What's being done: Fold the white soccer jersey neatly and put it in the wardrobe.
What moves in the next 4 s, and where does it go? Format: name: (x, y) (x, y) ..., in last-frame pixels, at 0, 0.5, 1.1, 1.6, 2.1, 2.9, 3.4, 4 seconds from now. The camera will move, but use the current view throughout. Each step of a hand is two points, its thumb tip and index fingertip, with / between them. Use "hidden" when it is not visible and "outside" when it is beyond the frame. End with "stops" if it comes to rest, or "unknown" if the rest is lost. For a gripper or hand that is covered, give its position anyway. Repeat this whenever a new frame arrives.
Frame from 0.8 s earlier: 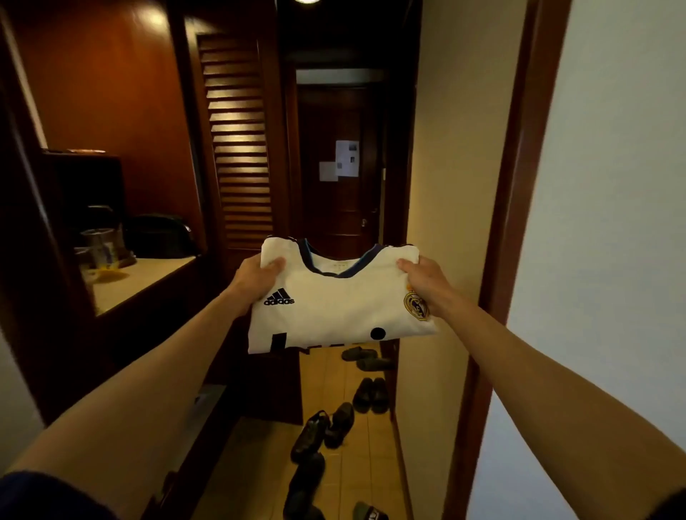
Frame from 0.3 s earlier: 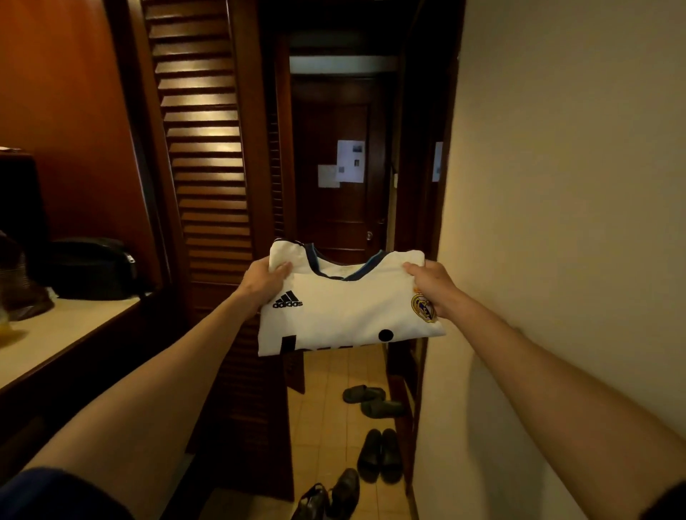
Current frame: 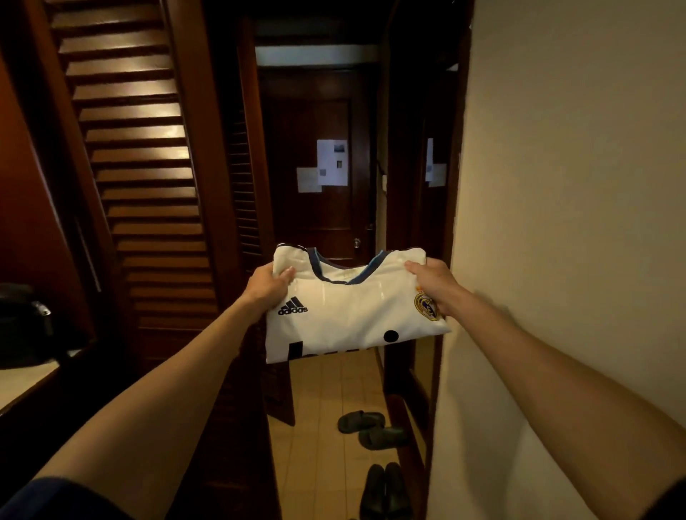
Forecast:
folded white soccer jersey: (353, 307) (334, 253) (248, 252) (163, 268) (120, 363) (75, 433) (78, 434) (81, 435)
left hand: (293, 268)/(296, 271) (296, 234)/(300, 239) (216, 240)/(216, 244) (123, 258)/(124, 264) (80, 367)/(71, 384) (42, 455)/(35, 474) (51, 466)/(61, 467) (65, 441)/(45, 447)
right hand: (406, 264)/(402, 266) (359, 232)/(356, 232) (262, 230)/(259, 234) (176, 245)/(174, 248) (122, 336)/(122, 342) (87, 402)/(93, 413) (100, 413)/(106, 416) (87, 431)/(75, 425)

